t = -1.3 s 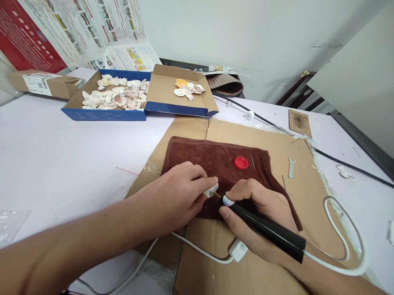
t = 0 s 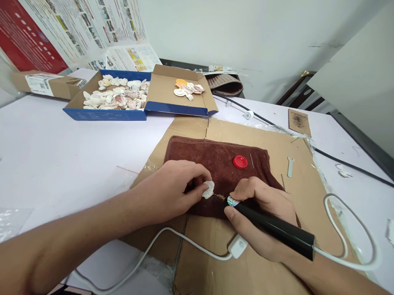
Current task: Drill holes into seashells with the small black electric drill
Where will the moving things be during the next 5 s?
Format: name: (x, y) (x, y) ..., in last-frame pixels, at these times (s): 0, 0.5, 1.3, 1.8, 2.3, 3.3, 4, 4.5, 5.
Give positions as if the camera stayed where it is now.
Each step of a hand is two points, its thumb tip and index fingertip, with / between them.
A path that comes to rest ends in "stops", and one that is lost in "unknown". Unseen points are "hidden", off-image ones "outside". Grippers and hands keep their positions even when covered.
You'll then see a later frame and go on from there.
small white seashell: (208, 189) (210, 193) (209, 199) stops
small black electric drill: (272, 226) (270, 230) (264, 243) (262, 243) (259, 243) (258, 242) (258, 241) (258, 240) (256, 238)
left hand: (206, 184)/(210, 186) (208, 184)/(214, 184) (207, 191)/(207, 197) (207, 191)/(207, 198) stops
right hand: (233, 203)/(245, 211) (229, 204)/(238, 210) (222, 215)/(229, 219) (221, 211)/(228, 217) (222, 211)/(226, 217) stops

